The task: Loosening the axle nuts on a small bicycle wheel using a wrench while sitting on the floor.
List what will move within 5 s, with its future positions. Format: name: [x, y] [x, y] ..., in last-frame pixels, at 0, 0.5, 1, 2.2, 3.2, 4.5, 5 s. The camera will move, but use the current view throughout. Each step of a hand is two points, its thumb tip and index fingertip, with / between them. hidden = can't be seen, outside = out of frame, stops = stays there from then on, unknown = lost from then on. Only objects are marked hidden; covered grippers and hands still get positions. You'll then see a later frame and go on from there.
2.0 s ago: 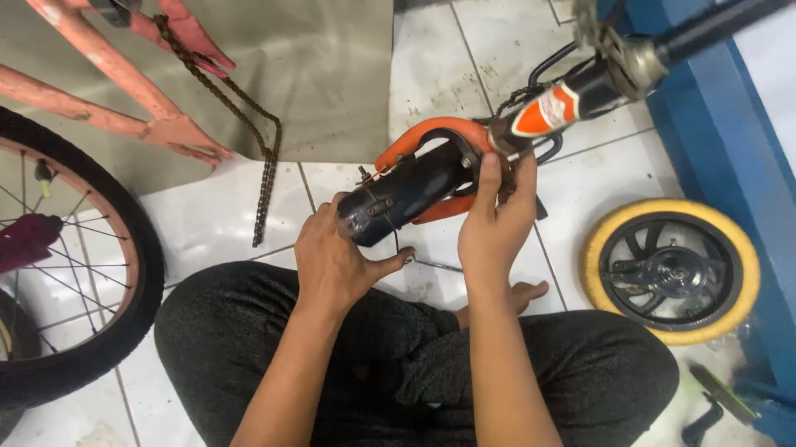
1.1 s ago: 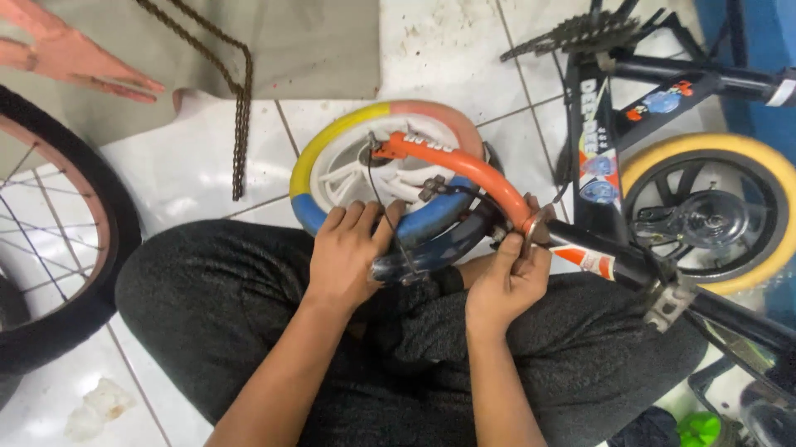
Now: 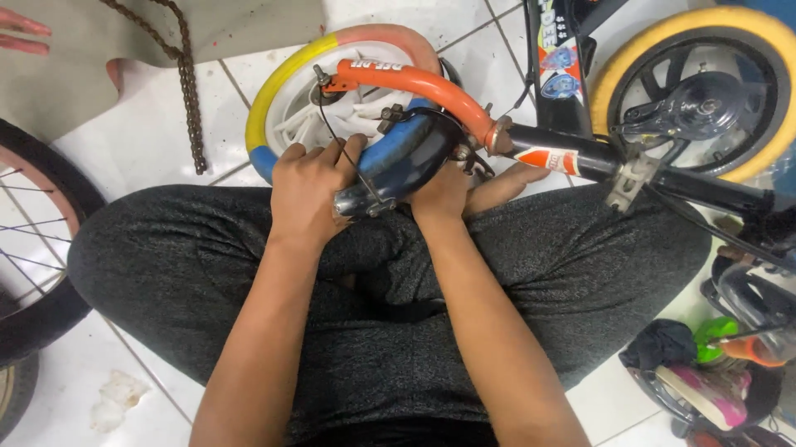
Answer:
small black bicycle with orange fork and multicolored wheel: [500, 137] [501, 137] [501, 148] [469, 108] [463, 108] [504, 142] [507, 139]
silver offset ring wrench: hidden [467, 222] [313, 58] outside outside [305, 37] [263, 38]
small metal axle nut: [322, 77] [322, 77] [322, 77] [309, 79] [324, 83] [312, 82] [304, 79]
left hand: [352, 184]/[359, 139] [341, 180]/[358, 135] [357, 209]/[358, 154] [379, 206]/[362, 151] stops
right hand: [409, 163]/[422, 152] [461, 237]/[451, 232] [335, 73]/[317, 62] [328, 45]/[338, 50] [307, 45]/[345, 47] [361, 88]/[343, 84] [359, 91]/[356, 102]

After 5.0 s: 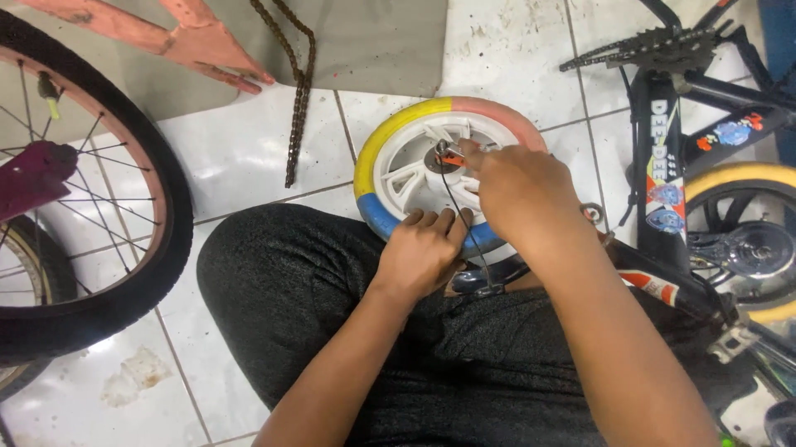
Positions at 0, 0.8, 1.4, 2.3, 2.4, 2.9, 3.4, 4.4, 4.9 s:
small black bicycle with orange fork and multicolored wheel: [603, 246] [588, 226] [574, 222] [599, 246] [601, 246] [593, 232] [589, 228] [599, 240] [589, 227]
silver offset ring wrench: [522, 180] [502, 123] [456, 76] [538, 168] [531, 166] [512, 109] [511, 92] [527, 164] [515, 71]
left hand: [459, 264]/[463, 214] [461, 263]/[464, 211] [462, 263]/[466, 210] [455, 244]/[462, 213] [453, 245]/[457, 221] [461, 258]/[464, 211] stops
right hand: [499, 181]/[484, 182] [523, 117]/[472, 131] [474, 103]/[450, 101] [495, 162]/[476, 135] [481, 159]/[467, 141] [480, 128]/[472, 117] [496, 105]/[465, 81] [491, 153]/[489, 169] [454, 109]/[475, 83]

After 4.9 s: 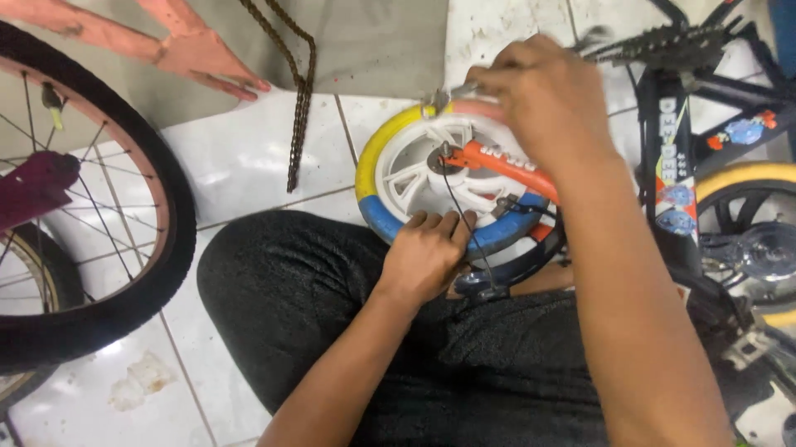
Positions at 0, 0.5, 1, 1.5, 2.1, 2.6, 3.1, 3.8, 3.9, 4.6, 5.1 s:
small black bicycle with orange fork and multicolored wheel: [597, 230] [609, 244] [611, 244] [609, 247] [596, 231] [610, 242] [598, 236] [615, 244] [612, 245] [608, 240] [604, 246]
silver offset ring wrench: [516, 72] [495, 133] [526, 133] [506, 184] [533, 92] [527, 150] [525, 97] [558, 148] [551, 148] [521, 122] [544, 133]
left hand: [467, 262]/[468, 214] [467, 265]/[464, 222] [466, 258]/[469, 214] [463, 256]/[459, 231] [464, 256]/[468, 212] [471, 257]/[465, 217] [471, 255]/[465, 225] [466, 247]/[467, 217] [465, 246]/[465, 219] [471, 255]/[468, 219] [462, 238]/[468, 223]
right hand: [455, 112]/[476, 85] [437, 156]/[453, 141] [443, 141]/[458, 122] [468, 168]/[475, 168] [490, 110]/[486, 95] [488, 149]/[489, 162] [507, 110]/[487, 118] [517, 143]/[497, 146] [505, 144]/[495, 146] [507, 129]/[505, 136] [512, 138]/[488, 140]

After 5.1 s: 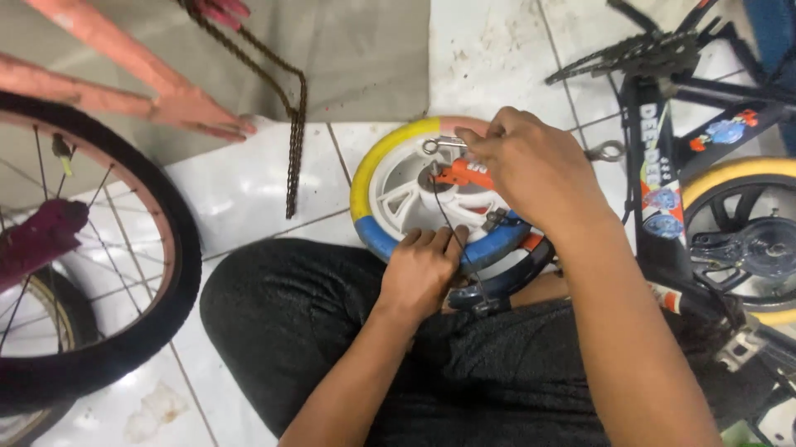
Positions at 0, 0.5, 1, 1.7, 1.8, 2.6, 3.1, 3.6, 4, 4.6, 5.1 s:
small black bicycle with orange fork and multicolored wheel: [591, 255] [599, 254] [601, 257] [590, 251] [593, 251] [591, 252] [589, 256] [601, 256] [599, 258] [589, 235] [579, 233]
silver offset ring wrench: [522, 149] [497, 183] [526, 157] [535, 134] [533, 142] [527, 144] [523, 138] [513, 181] [478, 180] [524, 162] [519, 98]
left hand: [453, 253]/[457, 238] [455, 260]/[452, 244] [463, 263]/[457, 239] [461, 274]/[460, 228] [460, 277]/[459, 234] [462, 279]/[458, 239] [462, 263]/[459, 230] [461, 263]/[457, 239] [464, 273]/[455, 247] [463, 268]/[456, 237] [463, 262]/[461, 229]
right hand: [491, 156]/[470, 158] [462, 181]/[462, 186] [487, 168]/[484, 179] [516, 148]/[468, 131] [492, 154]/[466, 155] [491, 160]/[487, 166] [431, 156]/[446, 155] [446, 166]/[455, 175] [441, 175]/[446, 177] [432, 172]/[439, 167] [431, 170]/[427, 158]

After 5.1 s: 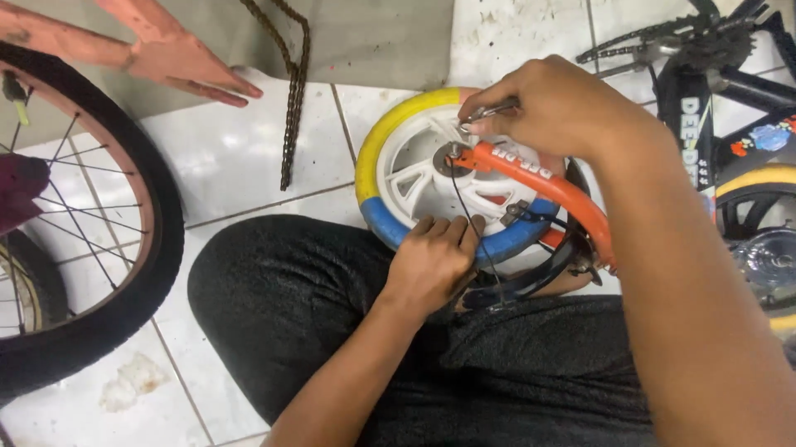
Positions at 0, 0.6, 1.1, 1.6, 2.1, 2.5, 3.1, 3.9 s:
small black bicycle with orange fork and multicolored wheel: [603, 236] [613, 238] [596, 231] [624, 261] [612, 253] [679, 234] [665, 64] [612, 25]
silver offset ring wrench: [566, 84] [562, 147] [541, 75] [582, 339] [622, 347] [689, 321] [788, 129] [715, 11]
left hand: [473, 256]/[475, 222] [476, 255]/[472, 231] [471, 264]/[474, 220] [465, 251]/[476, 232] [474, 262]/[486, 225] [514, 284]/[505, 226] [438, 158]/[437, 142] [442, 150]/[443, 150]
right hand: [455, 160]/[449, 144] [458, 152]/[462, 147] [450, 139]/[440, 130] [531, 285]/[540, 262] [614, 288]/[667, 281] [709, 232]/outside [778, 21]/outside outside

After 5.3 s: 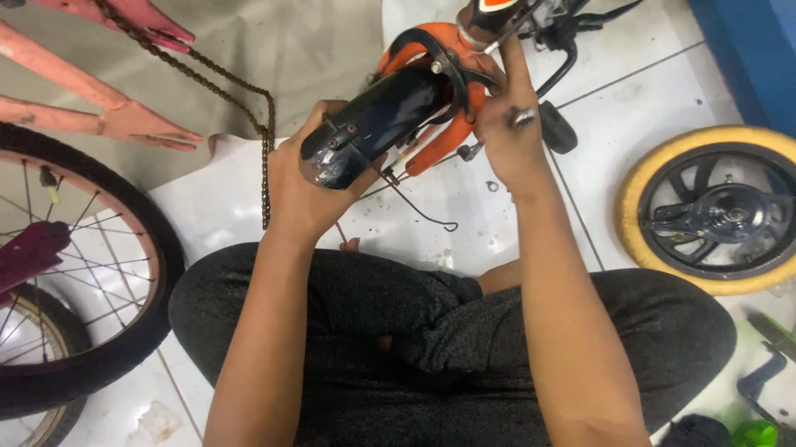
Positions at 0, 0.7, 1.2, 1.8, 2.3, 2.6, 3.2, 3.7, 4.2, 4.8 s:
small black bicycle with orange fork and multicolored wheel: [463, 52] [450, 56] [457, 55] [460, 60] [455, 59] [451, 54] [447, 63] [447, 69] [448, 81] [440, 67]
silver offset ring wrench: [522, 117] [472, 134] [477, 138] [478, 144] [472, 150] [468, 155] [471, 154] [473, 154] [475, 154] [454, 167]
left hand: [376, 160]/[351, 119] [370, 153]/[327, 161] [367, 169]/[333, 165] [370, 171]/[333, 170] [375, 163]/[331, 167] [370, 170]/[333, 165] [417, 213]/[327, 147] [408, 197]/[328, 146] [386, 186]/[325, 147] [395, 193]/[328, 143]
right hand: [476, 82]/[498, 22] [416, 155]/[472, 27] [424, 165]/[466, 63] [426, 165]/[462, 82] [423, 154]/[482, 61] [420, 155]/[481, 64] [420, 155]/[479, 68] [421, 155]/[471, 77] [423, 154]/[485, 75] [413, 175]/[419, 149]

